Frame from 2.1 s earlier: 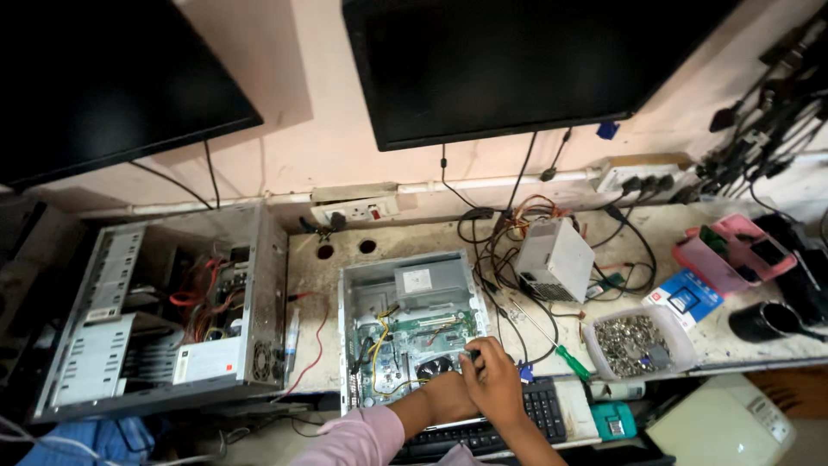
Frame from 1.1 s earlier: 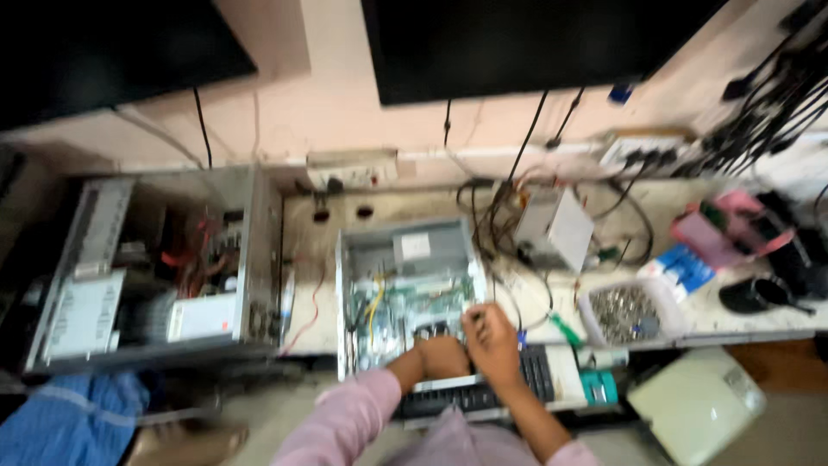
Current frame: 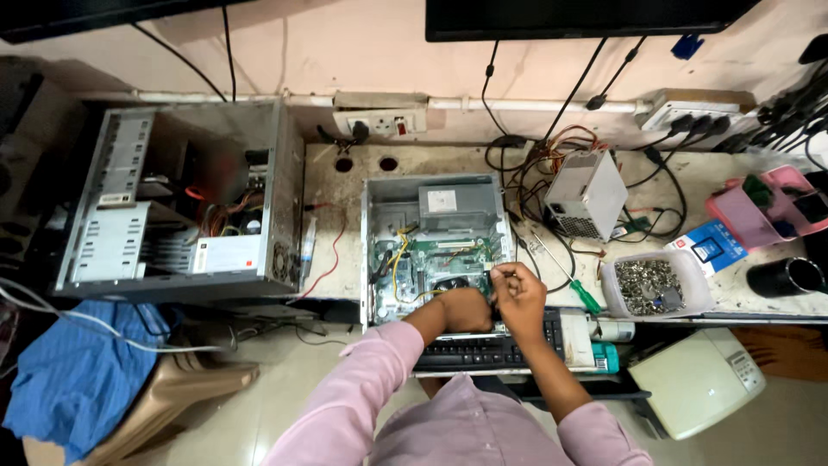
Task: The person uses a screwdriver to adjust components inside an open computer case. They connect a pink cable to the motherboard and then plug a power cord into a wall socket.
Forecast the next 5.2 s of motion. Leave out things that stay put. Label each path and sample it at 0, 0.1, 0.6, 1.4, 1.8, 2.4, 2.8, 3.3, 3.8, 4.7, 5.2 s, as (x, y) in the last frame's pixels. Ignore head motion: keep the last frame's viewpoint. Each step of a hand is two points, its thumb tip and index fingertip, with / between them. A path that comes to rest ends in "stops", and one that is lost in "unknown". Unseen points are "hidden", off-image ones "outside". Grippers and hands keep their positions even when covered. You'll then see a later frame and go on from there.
left hand: (475, 326)/(469, 324) (476, 329)/(468, 326) (478, 332)/(471, 329) (474, 328)/(467, 327) (473, 327)/(467, 326) (482, 332)/(475, 329) (477, 329)/(472, 328) (479, 320)/(481, 314) (475, 318)/(484, 313) (470, 318)/(468, 319) (471, 324)/(468, 323)

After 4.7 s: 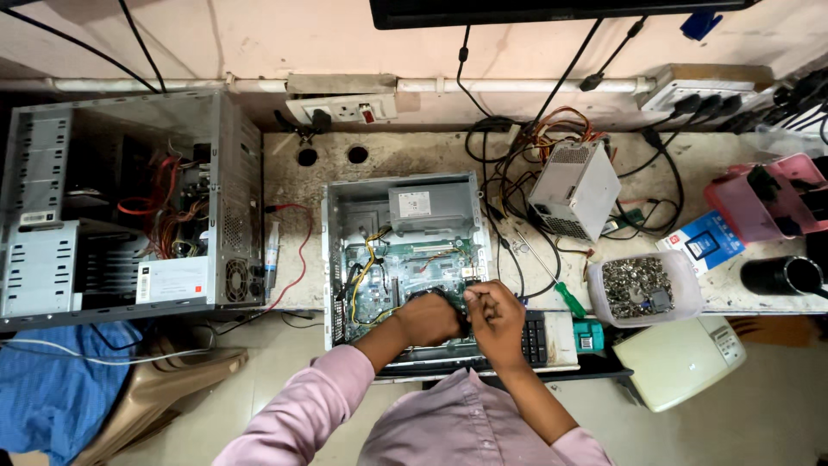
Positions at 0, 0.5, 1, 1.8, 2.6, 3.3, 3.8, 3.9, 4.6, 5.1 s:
black internal computer cable: (464, 306) (465, 306) (469, 306) hidden hidden hidden (461, 334) stops
left hand: (448, 333)/(446, 334) (449, 339)/(446, 336) (454, 339)/(451, 338) (334, 108)/(321, 111) (243, 25)/(243, 33) (592, 449)/(572, 421) outside outside outside outside
right hand: (469, 294)/(469, 293) (468, 293)/(468, 294) (469, 295)/(469, 296) (301, 368)/(315, 344) outside (477, 144)/(487, 150) (450, 126)/(462, 132) (458, 117)/(469, 125) (563, 119)/(545, 124) (563, 110)/(548, 114)

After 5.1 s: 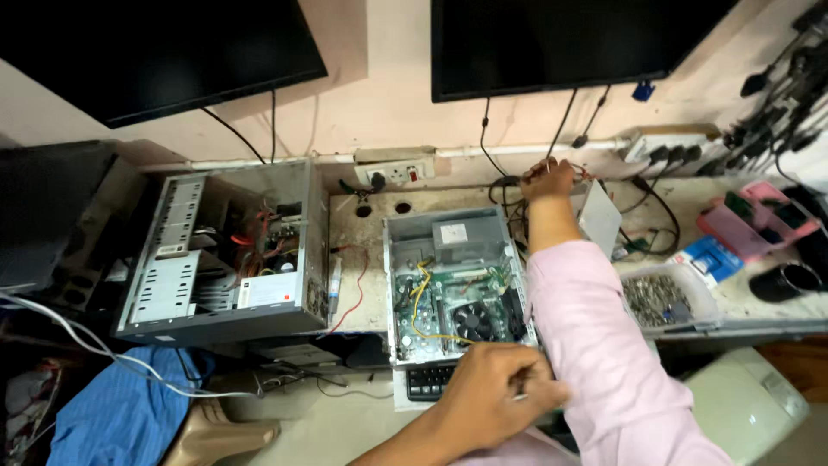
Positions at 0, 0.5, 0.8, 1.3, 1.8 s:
left hand: (567, 403)/(539, 408) (576, 390)/(538, 384) (615, 394)/(607, 388) (523, 371)/(500, 358) (537, 394)/(520, 394)
right hand: (561, 155)/(550, 157) (505, 172)/(511, 170) (469, 197)/(466, 180) (526, 159)/(514, 163) (527, 168)/(526, 172)

